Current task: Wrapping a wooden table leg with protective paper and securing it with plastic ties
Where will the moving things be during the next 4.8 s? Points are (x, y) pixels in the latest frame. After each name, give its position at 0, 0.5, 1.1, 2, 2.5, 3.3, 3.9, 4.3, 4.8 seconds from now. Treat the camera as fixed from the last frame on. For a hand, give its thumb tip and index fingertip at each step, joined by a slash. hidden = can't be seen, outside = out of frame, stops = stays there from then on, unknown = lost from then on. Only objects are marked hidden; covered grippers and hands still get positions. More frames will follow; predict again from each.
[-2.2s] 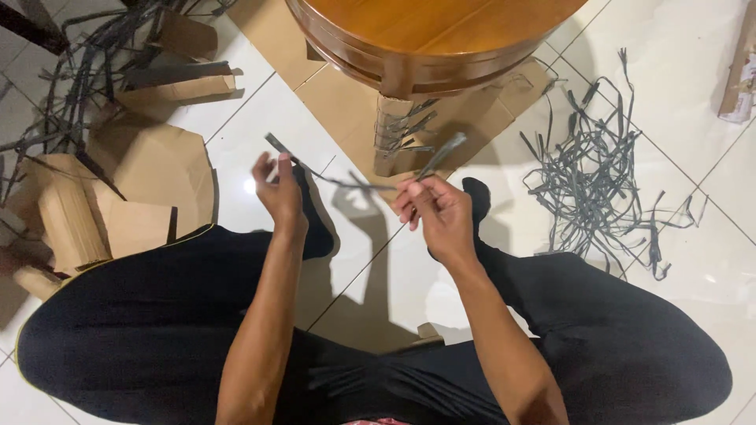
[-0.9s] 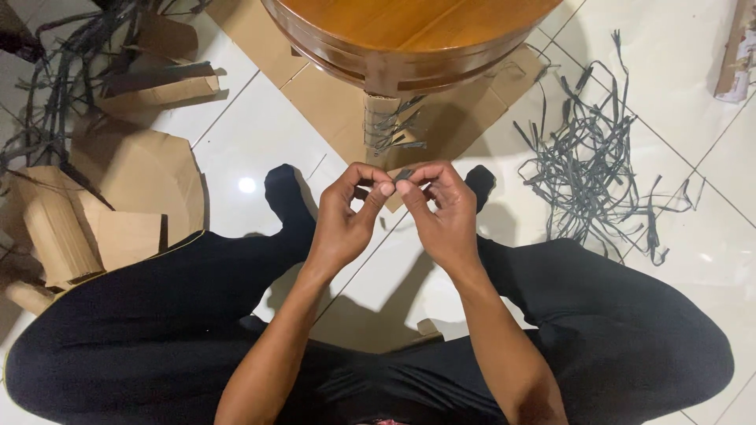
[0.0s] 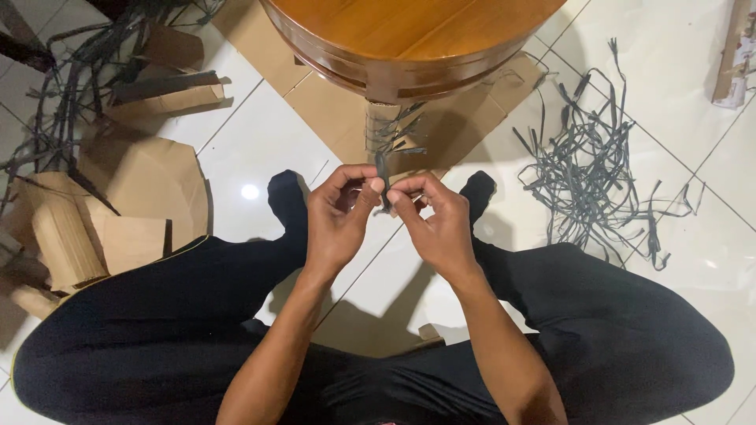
dark gray plastic tie strip: (384, 189) (384, 188) (386, 196) (391, 186) (396, 181) (414, 204) (417, 206) (417, 194) (423, 198)
left hand: (381, 184)/(379, 175) (380, 186)/(377, 185) (378, 181)/(379, 182) (332, 89)/(322, 114) (329, 89)/(319, 110) (417, 177)/(412, 164) (420, 180)/(415, 171) (411, 175)/(421, 161) (415, 192)/(426, 176)
right hand: (388, 196)/(391, 191) (387, 200)/(392, 195) (387, 199)/(391, 197) (409, 191)/(399, 214) (410, 180)/(410, 211) (411, 184)/(418, 184) (424, 180)/(428, 175) (427, 181)/(428, 179) (426, 185)/(416, 182)

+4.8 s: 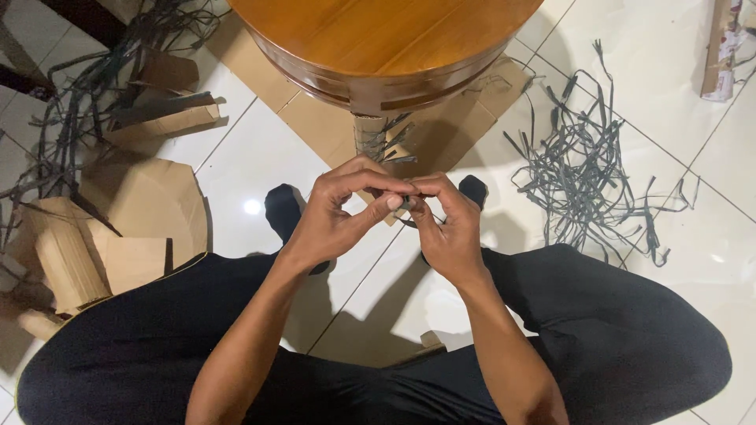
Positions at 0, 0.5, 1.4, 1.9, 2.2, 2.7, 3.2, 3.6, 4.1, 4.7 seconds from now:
dark gray plastic tie strip: (406, 207) (413, 208) (402, 215) (400, 214) (409, 204) (408, 194) (413, 190) (413, 193) (398, 196) (395, 205)
left hand: (398, 201)/(407, 185) (401, 204)/(403, 192) (397, 203)/(399, 188) (395, 202)/(398, 185) (401, 206)/(400, 188) (408, 204)/(401, 186) (402, 192)/(402, 186) (411, 197)/(405, 182) (388, 188)/(384, 180) (377, 219)/(379, 216)
right hand: (410, 194)/(400, 191) (408, 196)/(404, 194) (407, 196)/(408, 188) (408, 198)/(410, 192) (413, 194)/(415, 193) (416, 191)/(419, 195) (418, 191)/(420, 195) (416, 188)/(419, 191) (436, 166)/(435, 167) (403, 176)/(409, 177)

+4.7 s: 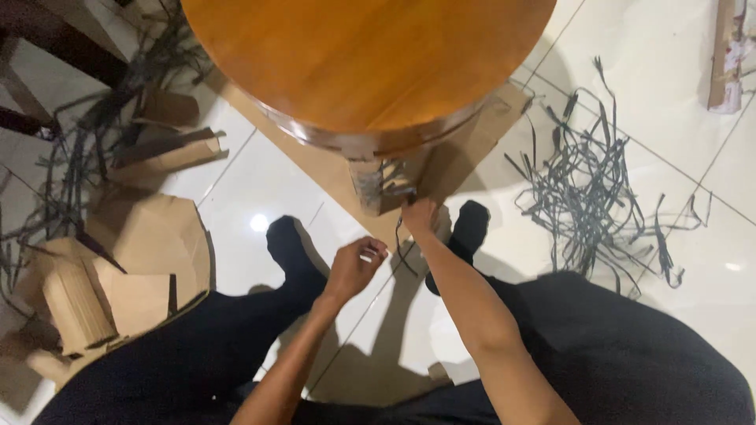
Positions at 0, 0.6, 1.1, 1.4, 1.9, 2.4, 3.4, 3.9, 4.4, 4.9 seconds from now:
dark gray plastic tie strip: (399, 233) (384, 224) (395, 245) (387, 278) (391, 279) (388, 280) (399, 272) (395, 276) (397, 282) (398, 290)
left hand: (381, 255)/(384, 252) (388, 228)/(390, 216) (391, 255)/(386, 244) (392, 253)/(395, 255) (394, 253)/(396, 258) (394, 254)/(396, 258) (399, 257)/(395, 248) (387, 252)/(389, 248) (395, 254)/(389, 250) (390, 250)/(389, 244)
right hand: (407, 203)/(414, 203) (367, 257)/(367, 259) (413, 234)/(417, 222) (426, 240)/(417, 243) (416, 243)/(419, 241) (416, 245)/(420, 242) (409, 244)/(412, 251) (407, 251)/(409, 256) (387, 258)/(403, 242) (399, 248)/(402, 246)

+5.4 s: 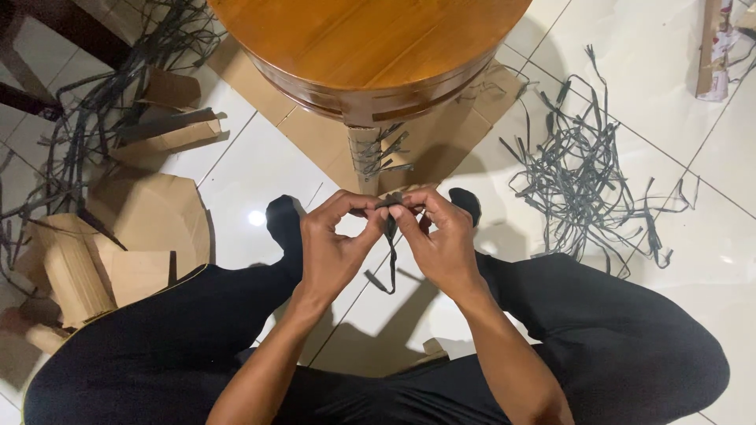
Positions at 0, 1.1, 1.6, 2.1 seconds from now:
dark gray plastic tie strip: (392, 244) (354, 167) (346, 166) (270, 162)
left hand: (384, 210)/(380, 210) (259, 152)/(263, 162) (137, 167)/(145, 173) (254, 154)/(257, 159)
right hand: (394, 206)/(397, 209) (531, 158)/(523, 154) (592, 177)/(586, 178) (553, 173)/(554, 161)

